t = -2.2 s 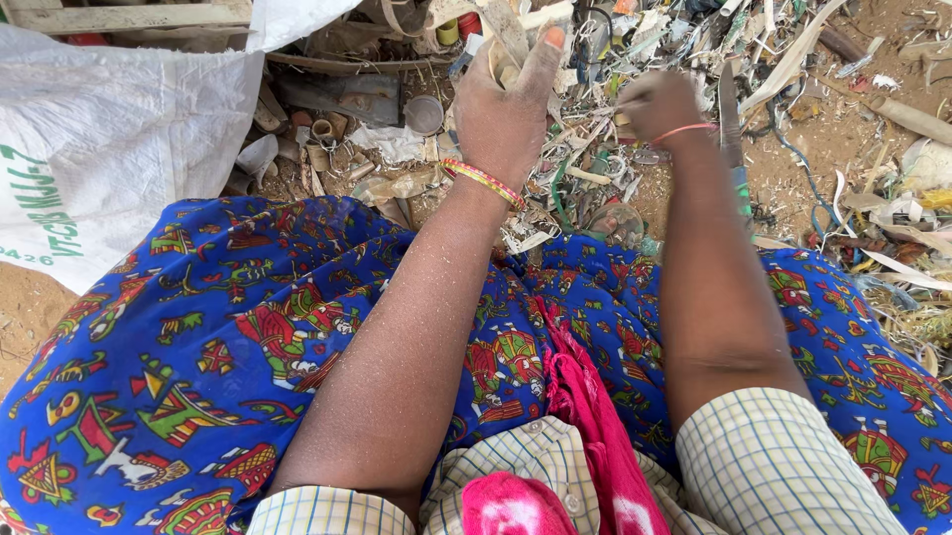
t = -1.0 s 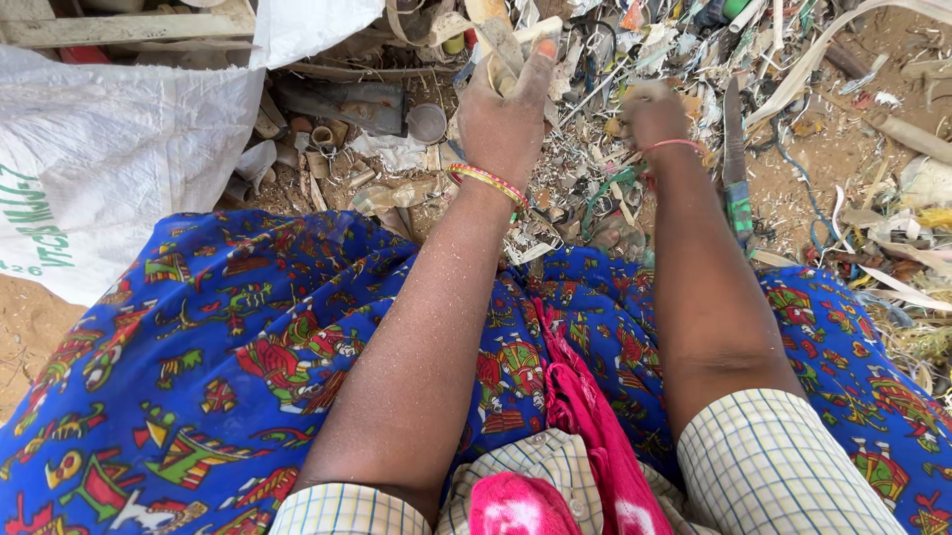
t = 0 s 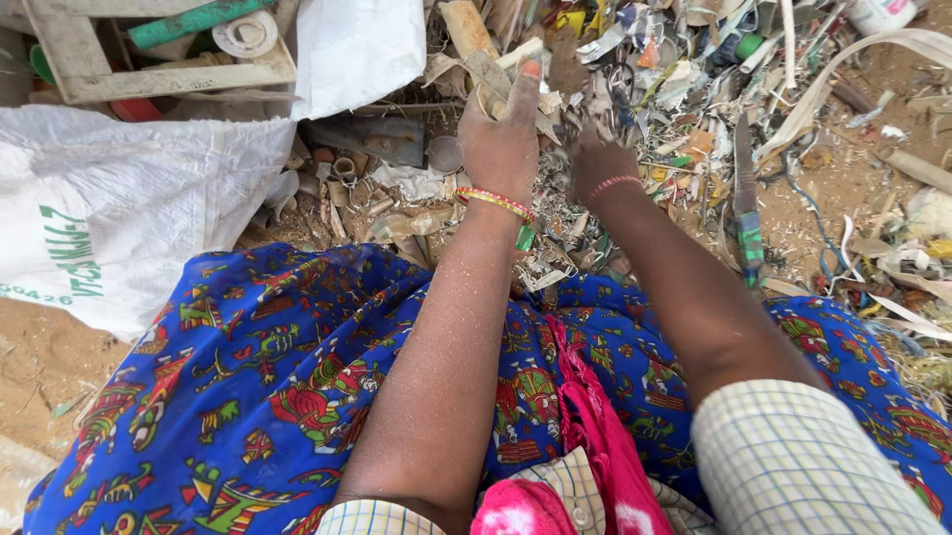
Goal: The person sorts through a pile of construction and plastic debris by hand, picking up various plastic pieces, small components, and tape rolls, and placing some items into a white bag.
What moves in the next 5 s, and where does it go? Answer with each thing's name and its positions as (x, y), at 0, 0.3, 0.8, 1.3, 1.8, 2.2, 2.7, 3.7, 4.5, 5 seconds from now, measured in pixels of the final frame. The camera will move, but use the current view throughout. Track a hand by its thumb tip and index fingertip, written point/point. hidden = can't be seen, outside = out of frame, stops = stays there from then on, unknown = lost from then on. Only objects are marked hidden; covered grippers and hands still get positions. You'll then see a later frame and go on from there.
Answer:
bunch of flat beige plastic offcuts: (485, 62) (496, 56) (504, 73) (508, 73) (500, 63) (529, 64) (533, 74) (664, 140) (661, 90) (719, 123)
round beige plastic cup fitting: hidden hidden hidden hidden hidden hidden hidden hidden (746, 89) (791, 54)
long curved beige strap: (881, 37) (881, 37) (881, 37) (881, 37) (881, 37) hidden hidden (937, 32) (930, 52) (930, 52)
left hand: (532, 72)/(525, 85) (545, 65)/(535, 75) (547, 76)/(533, 80) (555, 74)/(544, 77) (549, 66)/(533, 74) (571, 71)/(551, 70) (576, 74)/(539, 71) (672, 154)/(660, 146) (670, 124)/(668, 89) (723, 177)/(722, 144)
right hand: (580, 184)/(586, 155) (631, 225)/(599, 210) (577, 211)/(560, 179) (641, 159)/(623, 155) (579, 139)/(594, 130) (652, 135)/(683, 102) (712, 113)/(731, 100) (817, 49)/(820, 21) (777, 116)/(775, 99) (805, 89)/(788, 68)

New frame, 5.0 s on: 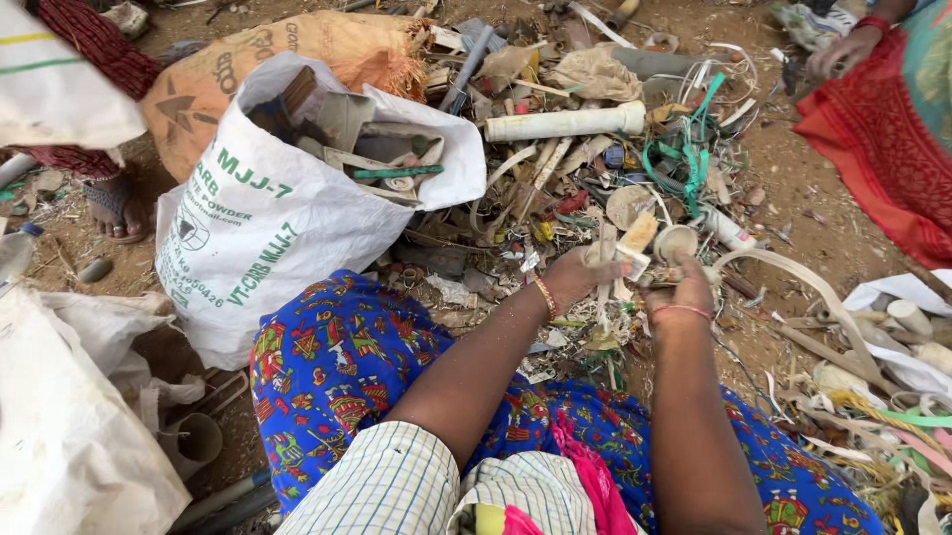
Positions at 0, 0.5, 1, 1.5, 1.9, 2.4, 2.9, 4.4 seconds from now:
bunch of flat beige plastic offcuts: (625, 248) (560, 241) hidden hidden hidden hidden hidden hidden
round beige plastic cup fitting: (675, 244) (831, 308) (441, 124) (340, 157) stops
left hand: (628, 269)/(631, 263) (584, 266)/(562, 278) (389, 113)/(369, 116) (460, 150)/(434, 125) (568, 312)/(559, 311) (536, 297)/(530, 292) (537, 363)/(538, 354) (527, 327)/(535, 317)
right hand: (676, 251)/(670, 246) (826, 314)/(811, 314) (443, 126)/(452, 107) (520, 241)/(516, 229) (628, 330)/(627, 321) (594, 356)/(622, 334) (608, 310)/(612, 290) (561, 364)/(568, 352)

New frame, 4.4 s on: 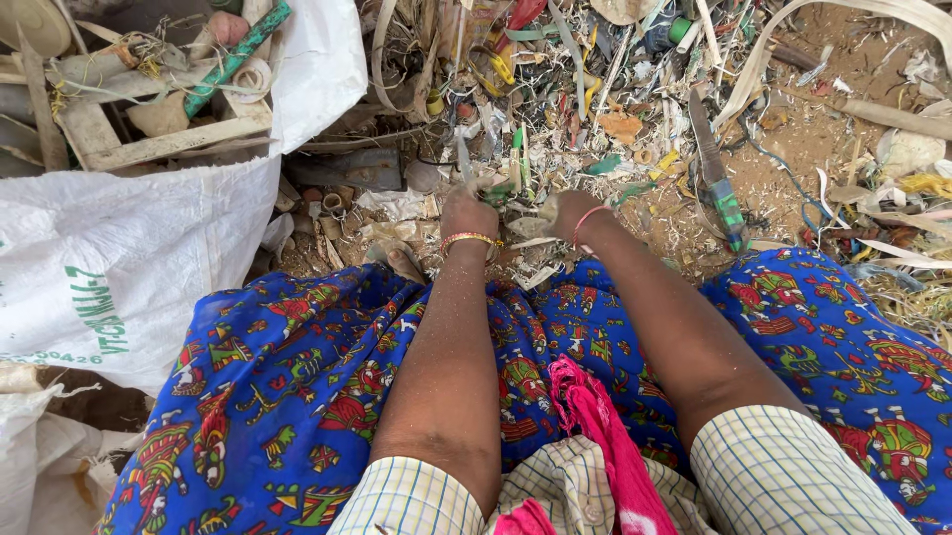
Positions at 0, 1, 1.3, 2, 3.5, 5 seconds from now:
small knife with green handle: (476, 175) (487, 152) (447, 120) (485, 183) (430, 173) hidden
cream plastic stick with scraps: hidden (618, 139) (616, 133) (532, 177) hidden hidden
long grey plastic strip: (571, 56) (571, 56) (571, 56) (571, 56) (571, 56) (664, 55)
left hand: (483, 204)/(491, 185) (424, 52)/(456, 60) (352, 13)/outside (511, 208)/(485, 190) (450, 177)/(447, 169) (604, 144)/(579, 55)
right hand: (541, 233)/(547, 208) (604, 103)/(592, 102) (623, 96)/(644, 90) (561, 186)/(570, 151) (507, 187)/(528, 144) (745, 68)/(730, 74)

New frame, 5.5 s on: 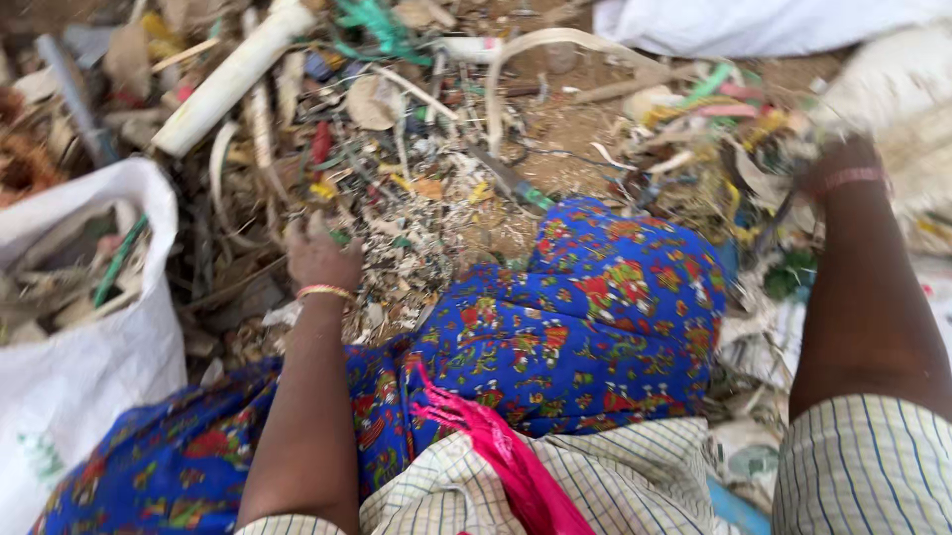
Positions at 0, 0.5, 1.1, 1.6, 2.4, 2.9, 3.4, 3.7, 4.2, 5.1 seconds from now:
left hand: (356, 238)/(311, 213) (331, 270)/(283, 238) (329, 272)/(299, 248) (251, 251)/(217, 229) (251, 243)/(228, 221) (259, 240)/(232, 218) (271, 244)/(248, 222) (275, 245)/(254, 223) (316, 256)/(298, 236) (337, 245)/(326, 243)

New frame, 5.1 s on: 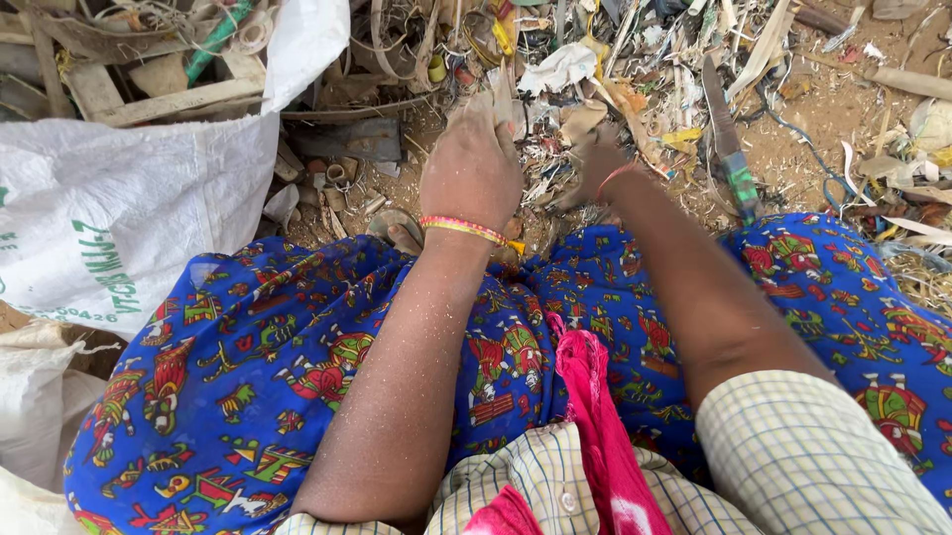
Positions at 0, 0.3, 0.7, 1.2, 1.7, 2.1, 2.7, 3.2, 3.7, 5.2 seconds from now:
bunch of dusty beige plastic shards: (494, 107) (489, 101) (489, 105) (482, 107) (472, 109) (467, 115) (445, 86) (455, 90) (468, 99) (431, 71)
small beige plastic cap: hidden hidden hidden hidden hidden hidden hidden hidden (542, 130) (438, 91)
left hand: (505, 126)/(488, 114) (504, 129)/(484, 126) (501, 132)/(486, 127) (495, 134)/(476, 125) (493, 137)/(477, 118) (481, 148)/(464, 137) (493, 104)/(468, 91) (494, 105)/(482, 111) (499, 126)/(472, 149) (460, 105)/(432, 71)
right hand: (565, 202)/(580, 133) (559, 162)/(554, 140) (610, 104)/(611, 86) (546, 150)/(541, 147) (572, 156)/(578, 147) (512, 210)/(508, 201) (521, 97)/(514, 89) (571, 129)/(578, 128) (549, 136)/(560, 129) (527, 135)/(525, 106)

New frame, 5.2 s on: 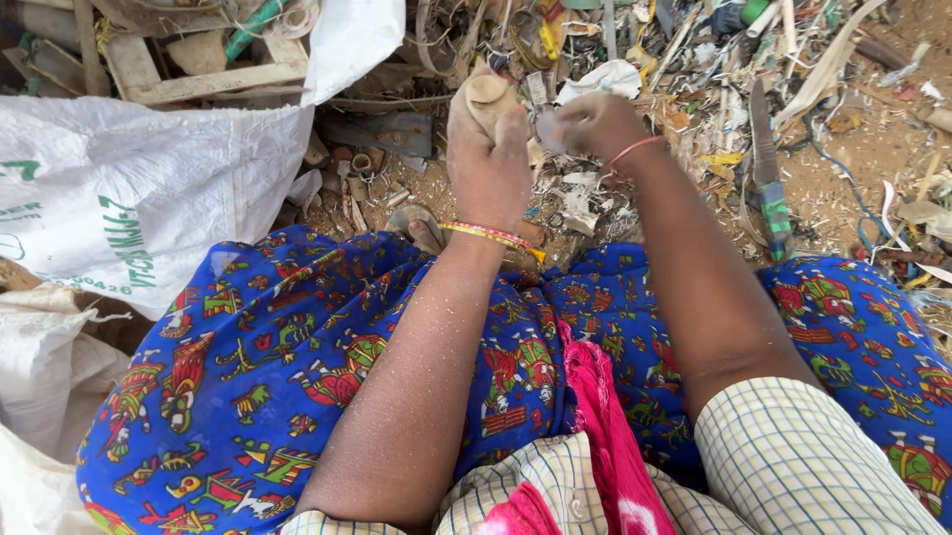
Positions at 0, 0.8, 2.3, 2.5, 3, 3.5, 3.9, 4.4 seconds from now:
round translucent plastic lid: (553, 131) (519, 112) (514, 113) (521, 109) (502, 110) (504, 103) stops
bunch of dusty beige plastic shards: (482, 74) (493, 65) (477, 76) (483, 69) (464, 66) (461, 63) (456, 68) (462, 62)
small beige plastic cap: (486, 95) (483, 92) (482, 93) (488, 86) (465, 91) stops
left hand: (508, 112)/(482, 74) (538, 93)/(495, 66) (531, 91)/(492, 67) (534, 88)/(492, 65) (513, 86)/(467, 63) stops
right hand: (563, 142)/(564, 113) (621, 73)/(619, 47) (604, 155)/(604, 121) (570, 195)/(573, 172) (524, 98)/(559, 50) (558, 163)/(542, 147) (584, 138)/(578, 139) (559, 134)/(548, 81)

